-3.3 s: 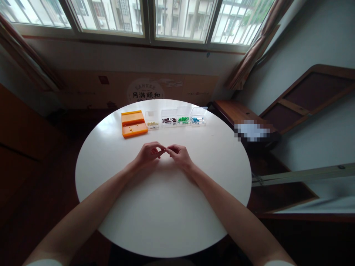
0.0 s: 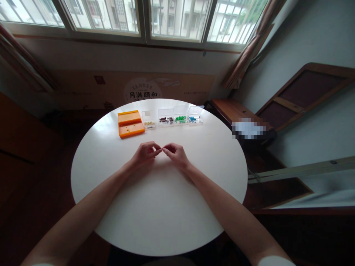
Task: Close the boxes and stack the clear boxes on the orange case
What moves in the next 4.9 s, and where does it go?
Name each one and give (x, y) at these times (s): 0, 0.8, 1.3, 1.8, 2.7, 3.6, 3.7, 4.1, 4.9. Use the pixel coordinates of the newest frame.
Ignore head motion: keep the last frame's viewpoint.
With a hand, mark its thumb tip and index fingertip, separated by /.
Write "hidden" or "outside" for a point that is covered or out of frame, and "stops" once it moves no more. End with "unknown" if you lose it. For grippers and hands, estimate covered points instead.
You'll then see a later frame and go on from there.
small dark bead: (163, 149) (162, 149) (162, 149) (162, 149) (162, 149) (167, 129) (167, 124) hidden hidden
right hand: (163, 150)/(163, 150) (163, 150)/(162, 149) (163, 150)/(162, 150) (163, 150)/(162, 150) (162, 150)/(162, 150) (165, 129)/(166, 130) (166, 124)/(166, 124) (183, 108)/(180, 106) (199, 119)/(193, 117)

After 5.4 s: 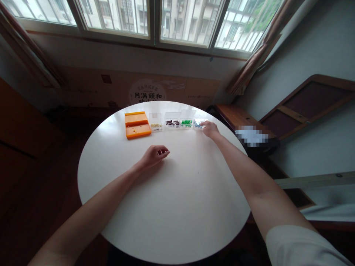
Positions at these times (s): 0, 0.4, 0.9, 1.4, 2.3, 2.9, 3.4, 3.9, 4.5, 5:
small clear box of yellow beads: (156, 125) (156, 125) (156, 125) (156, 125) (156, 125) (156, 126) (157, 132) (157, 135) (160, 139) (162, 140)
left hand: (169, 153)/(168, 155) (166, 146)/(163, 149) (168, 148)/(165, 151) (168, 149)/(166, 152) (168, 148)/(166, 151) (151, 133)/(150, 137) (150, 133)/(149, 137) (152, 134)/(151, 138) (132, 121)/(126, 115) (132, 122)/(122, 114)
right hand: (205, 128)/(200, 125) (193, 115)/(189, 108) (192, 122)/(186, 120) (190, 125)/(186, 124) (177, 130)/(172, 127) (156, 125)/(155, 112) (160, 124)/(156, 124) (158, 140)/(158, 130) (163, 143)/(161, 135) (164, 143)/(161, 135)

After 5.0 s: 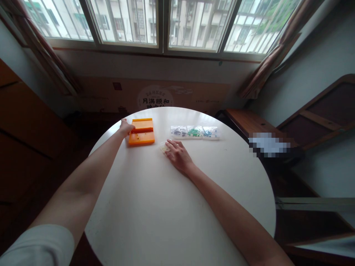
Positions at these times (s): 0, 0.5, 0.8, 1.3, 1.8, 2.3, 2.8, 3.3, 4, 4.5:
orange plastic case: (141, 132) (143, 136) (144, 138) (144, 137) (144, 137) (143, 137) (144, 137) (166, 139) stops
small clear box of yellow beads: (165, 149) (166, 149) (167, 151) (175, 128) (176, 129) (192, 126) (191, 126) (174, 119) (173, 124) (159, 120)
clear box of dark beads: (179, 132) (179, 132) (179, 132) (177, 133) (177, 134) (191, 130) (191, 130) (174, 124) (173, 129) (159, 126)
clear box of green beads: (194, 132) (194, 132) (194, 132) (194, 132) (194, 132) (191, 135) (191, 135) (173, 130) (172, 135) (160, 132)
left hand: (137, 129)/(127, 121) (126, 132)/(134, 125) (134, 138)/(140, 132) (143, 148)/(147, 139) (143, 147)/(147, 139) (142, 147)/(147, 139) (143, 148)/(147, 138) (168, 138)/(160, 119) (174, 129)/(171, 118) (157, 123)/(153, 116)
right hand: (167, 152)/(164, 144) (168, 152)/(165, 144) (167, 154)/(166, 145) (174, 132)/(175, 123) (177, 136)/(172, 125) (196, 135)/(190, 123) (195, 135)/(189, 122) (179, 133)/(171, 116) (181, 136)/(174, 113) (207, 135)/(206, 124)

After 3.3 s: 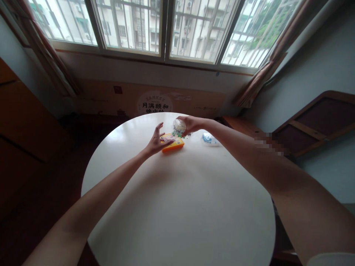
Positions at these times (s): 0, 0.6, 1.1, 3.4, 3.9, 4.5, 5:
orange plastic case: (172, 143) (174, 146) (174, 146) (184, 146) (220, 144) (223, 143) (223, 143)
small clear box of yellow beads: (179, 124) (179, 129) (165, 124) (183, 127) (223, 126) (230, 126) (230, 126)
clear box of dark beads: (179, 129) (178, 134) (165, 131) (183, 132) (222, 132) (229, 131) (229, 131)
clear box of green beads: (179, 134) (179, 140) (167, 137) (184, 137) (222, 137) (227, 136) (227, 136)
clear box of blue beads: (210, 139) (210, 139) (210, 139) (184, 141) (221, 141) (224, 139) (224, 139)
left hand: (173, 143)/(165, 123) (180, 134)/(176, 124) (163, 127)/(159, 121) (172, 126)/(182, 128) unknown
right hand: (183, 138)/(176, 122) (186, 141)/(179, 118) (209, 140)/(207, 130) (194, 128)/(183, 128) (236, 126)/(219, 129) (249, 132)/(245, 130) (191, 161)/(192, 152)

